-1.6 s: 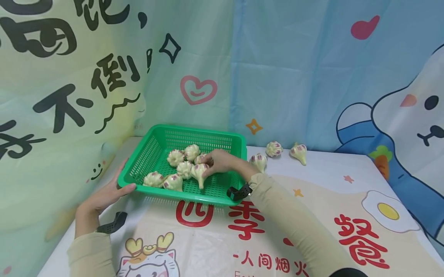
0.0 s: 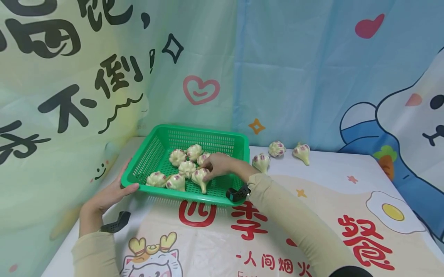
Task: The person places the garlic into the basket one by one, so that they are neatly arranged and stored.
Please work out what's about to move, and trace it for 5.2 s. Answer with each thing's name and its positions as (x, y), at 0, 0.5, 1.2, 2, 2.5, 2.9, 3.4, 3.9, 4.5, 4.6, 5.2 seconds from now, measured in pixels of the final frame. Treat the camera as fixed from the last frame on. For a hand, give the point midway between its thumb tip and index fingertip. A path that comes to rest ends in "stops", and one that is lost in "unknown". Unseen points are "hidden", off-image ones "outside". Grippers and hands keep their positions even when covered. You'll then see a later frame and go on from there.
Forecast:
right hand: (208, 176) (207, 170) (208, 165) (221, 151) (240, 145) (263, 142) (288, 142) (300, 144) (308, 146) (310, 147) (311, 149)

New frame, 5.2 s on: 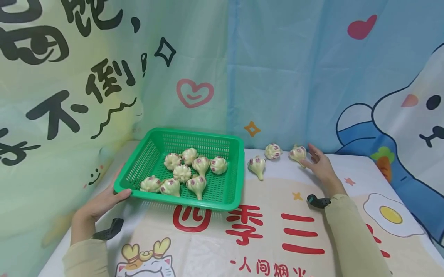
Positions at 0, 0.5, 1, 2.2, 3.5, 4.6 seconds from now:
garlic bulb with purple streaks: (298, 154) (298, 154) (298, 154) (298, 154) (297, 154) (285, 148)
right hand: (307, 151) (305, 150) (304, 150) (303, 150) (302, 149) (289, 144)

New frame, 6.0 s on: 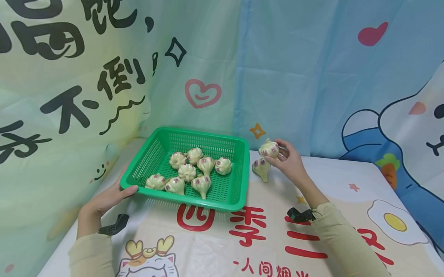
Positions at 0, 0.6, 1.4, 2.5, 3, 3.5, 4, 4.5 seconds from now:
garlic bulb with purple streaks: (269, 149) (262, 150) (251, 154) (228, 163) (226, 168) (226, 174) (225, 177) (225, 182)
right hand: (274, 148) (267, 149) (257, 150) (236, 161) (230, 165) (229, 171) (225, 173) (227, 175)

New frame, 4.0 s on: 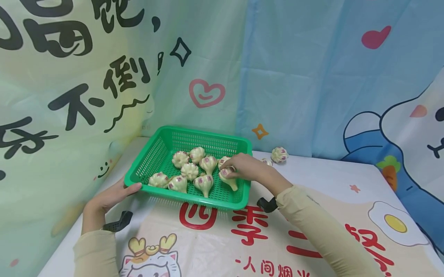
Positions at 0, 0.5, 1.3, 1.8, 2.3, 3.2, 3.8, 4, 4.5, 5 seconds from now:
right hand: (228, 172) (229, 175) (229, 177) (231, 169) (261, 161) (269, 166) stops

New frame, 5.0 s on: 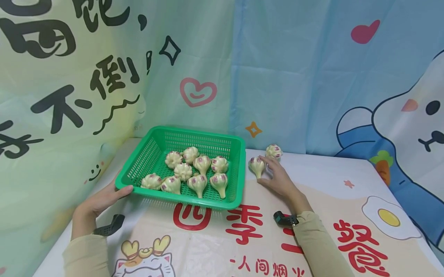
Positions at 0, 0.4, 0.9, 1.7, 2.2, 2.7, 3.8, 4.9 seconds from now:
garlic bulb with purple streaks: (257, 165) (257, 165) (257, 163) (258, 160) (258, 157) (257, 153) (245, 157) (209, 140)
right hand: (262, 167) (262, 167) (262, 165) (264, 162) (265, 160) (263, 157) (251, 159) (218, 142)

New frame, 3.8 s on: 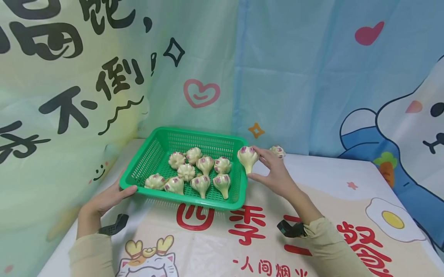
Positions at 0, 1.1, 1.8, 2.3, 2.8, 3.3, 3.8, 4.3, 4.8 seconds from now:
garlic bulb with purple streaks: (248, 158) (213, 141) (202, 129) (204, 143) (206, 149) (206, 153) (206, 158) stops
right hand: (254, 160) (221, 143) (208, 131) (210, 143) (212, 148) (212, 153) (210, 154) (223, 140) (260, 131)

